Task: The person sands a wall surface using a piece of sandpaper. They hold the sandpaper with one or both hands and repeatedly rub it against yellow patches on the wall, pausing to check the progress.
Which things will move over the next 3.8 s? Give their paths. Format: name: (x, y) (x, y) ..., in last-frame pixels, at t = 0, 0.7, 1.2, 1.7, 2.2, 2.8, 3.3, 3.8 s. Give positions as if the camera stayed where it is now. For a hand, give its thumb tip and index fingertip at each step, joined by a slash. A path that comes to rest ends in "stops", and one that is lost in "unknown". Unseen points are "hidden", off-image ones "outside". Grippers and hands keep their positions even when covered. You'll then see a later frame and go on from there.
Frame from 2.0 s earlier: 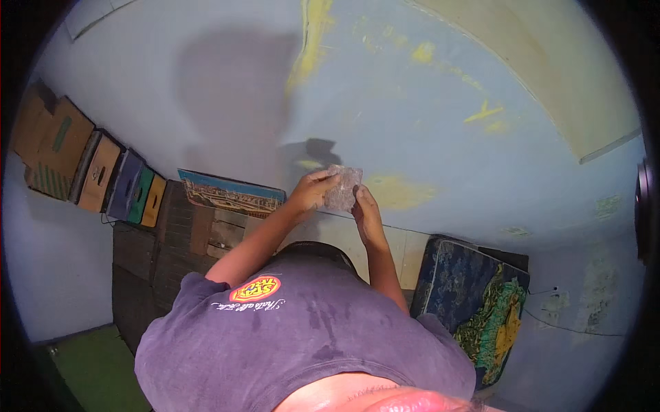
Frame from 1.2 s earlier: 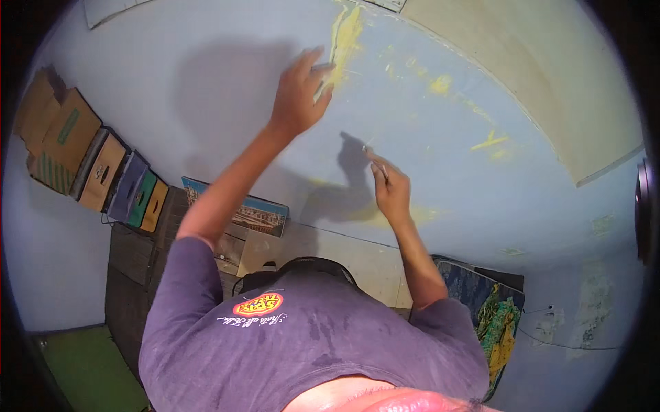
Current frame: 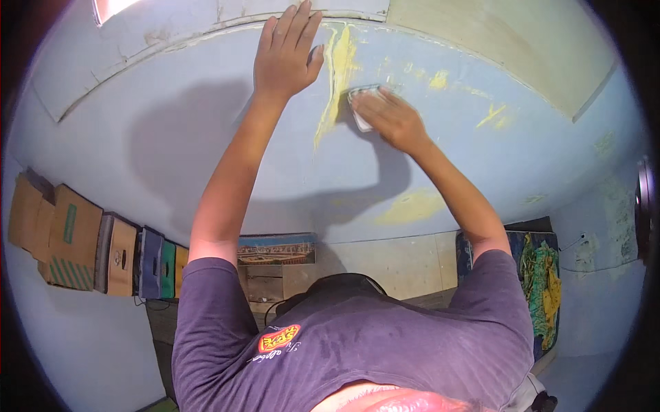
piece of sandpaper: (365, 109) (345, 133) (338, 87) (353, 107) (355, 44) (344, 101) (360, 58) (350, 80)
right hand: (372, 117)/(355, 101) (353, 144)/(337, 131) (339, 98)/(336, 71) (351, 111)/(354, 97) (341, 48)/(352, 64) (332, 101)/(340, 112) (351, 64)/(358, 65) (342, 92)/(347, 92)

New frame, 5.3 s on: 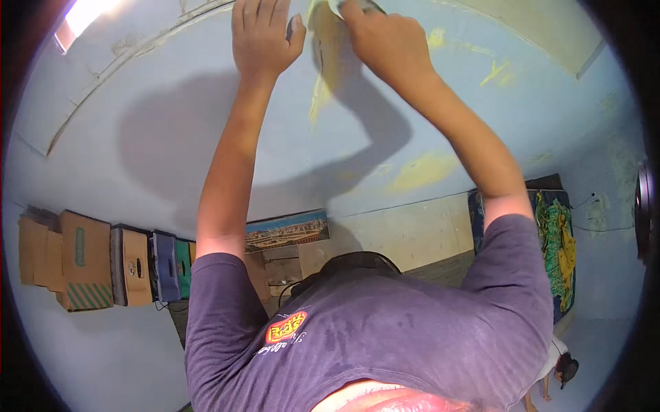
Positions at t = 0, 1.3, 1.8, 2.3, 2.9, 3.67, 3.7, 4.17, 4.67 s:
piece of sandpaper: (352, 8) (343, 26) (354, 58) (353, 56) (368, 14) (362, 79) (360, 75) (355, 12) (360, 76)
right hand: (349, 23)/(358, 22) (350, 39)/(354, 40) (357, 72)/(358, 69) (356, 66)/(358, 69) (367, 33)/(365, 27) (362, 94)/(362, 94) (363, 89)/(364, 89) (358, 27)/(360, 26) (360, 91)/(363, 90)

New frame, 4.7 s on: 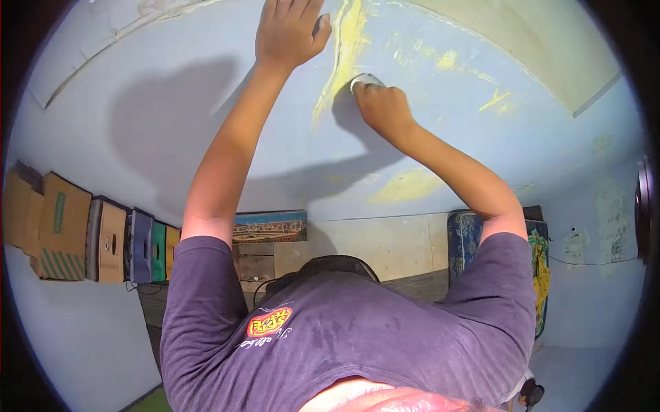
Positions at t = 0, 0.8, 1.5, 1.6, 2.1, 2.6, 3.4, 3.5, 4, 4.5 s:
piece of sandpaper: (366, 82) (351, 90) (364, 25) (360, 33) (362, 22) (361, 7) (355, 34) (364, 25) (355, 38) (352, 41)
right hand: (363, 96)/(366, 96) (354, 101)/(354, 100) (361, 40)/(364, 44) (361, 49)/(364, 53) (356, 40)/(359, 44) (353, 27)/(359, 31) (352, 52)/(358, 54) (352, 43)/(357, 48) (349, 50)/(357, 56) (345, 54)/(350, 58)

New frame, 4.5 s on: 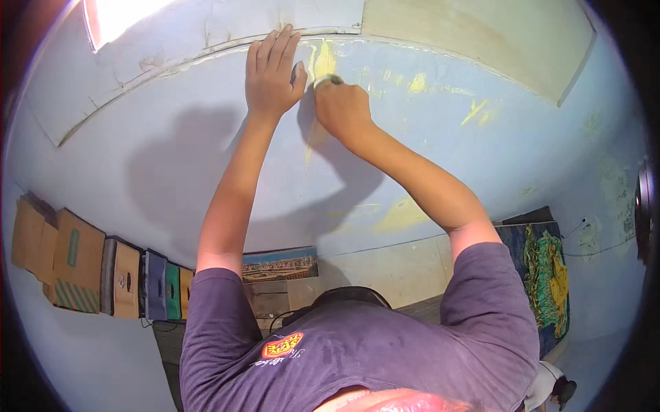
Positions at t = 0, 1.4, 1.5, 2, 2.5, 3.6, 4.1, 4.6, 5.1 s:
piece of sandpaper: (329, 82) (341, 122) (348, 146) (375, 204) (368, 222) (349, 245) (322, 84) (333, 147) (337, 58)
left hand: (299, 63)/(300, 35) (299, 64)/(299, 36) (298, 63)/(299, 35) (333, 145)/(320, 115) (356, 216)/(362, 209) (342, 234)/(346, 229) (327, 110)/(329, 79) (335, 162)/(338, 142) (333, 78)/(339, 48)
right hand: (324, 96)/(330, 99) (337, 137)/(340, 135) (342, 156)/(345, 154) (385, 199)/(388, 196) (380, 215)/(379, 211) (363, 241)/(362, 230) (370, 245)/(366, 238) (372, 251)/(369, 248) (370, 253)/(367, 249)

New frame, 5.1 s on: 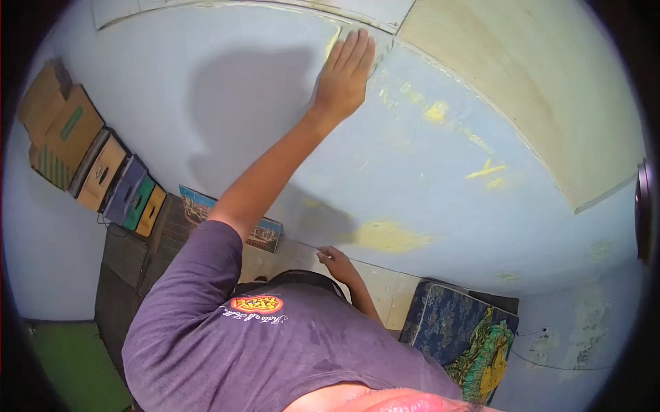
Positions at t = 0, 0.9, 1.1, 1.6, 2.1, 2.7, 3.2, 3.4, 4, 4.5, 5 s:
piece of sandpaper: (367, 51) (360, 51) (393, 117) (344, 48) (357, 151) (373, 108) (341, 47) (365, 59) (340, 43) (368, 136) (355, 39)
left hand: (356, 69)/(373, 42) (366, 73)/(368, 44) (384, 133)/(394, 113) (350, 79)/(345, 49) (352, 166)/(359, 143) (367, 125)/(379, 103) (342, 79)/(347, 47) (367, 80)/(370, 52) (344, 74)/(344, 45) (356, 145)/(368, 125) (360, 68)/(363, 37)
right hand: (319, 255)/(319, 250) (346, 273)/(345, 265) (341, 264)/(341, 257) (353, 257)/(352, 251) (340, 258)/(336, 254) (340, 259)/(335, 254) (337, 264)/(334, 258) (343, 263)/(340, 258) (338, 259)/(335, 255) (340, 260)/(339, 254) (343, 261)/(341, 255)

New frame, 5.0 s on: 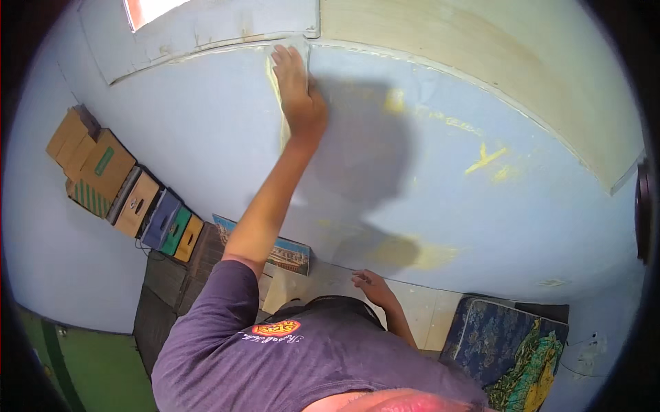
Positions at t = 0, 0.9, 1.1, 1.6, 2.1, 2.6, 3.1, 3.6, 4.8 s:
piece of sandpaper: (295, 55) (290, 56) (325, 88) (346, 185) (375, 243) (381, 229) (321, 74) (338, 73) (332, 90)
left hand: (311, 80)/(299, 50) (298, 89)/(287, 60) (324, 110)/(322, 80) (338, 190)/(344, 178) (359, 242)/(374, 237) (320, 202)/(328, 196) (257, 63)/(253, 36) (264, 67)/(259, 37) (264, 68)/(259, 39)
right hand: (355, 280)/(355, 273) (365, 269)/(360, 265) (365, 273)/(361, 270) (363, 253)/(357, 246) (377, 241)/(378, 229) (377, 229)/(383, 216) (331, 92)/(301, 73) (327, 88)/(314, 72) (315, 100)/(308, 83)

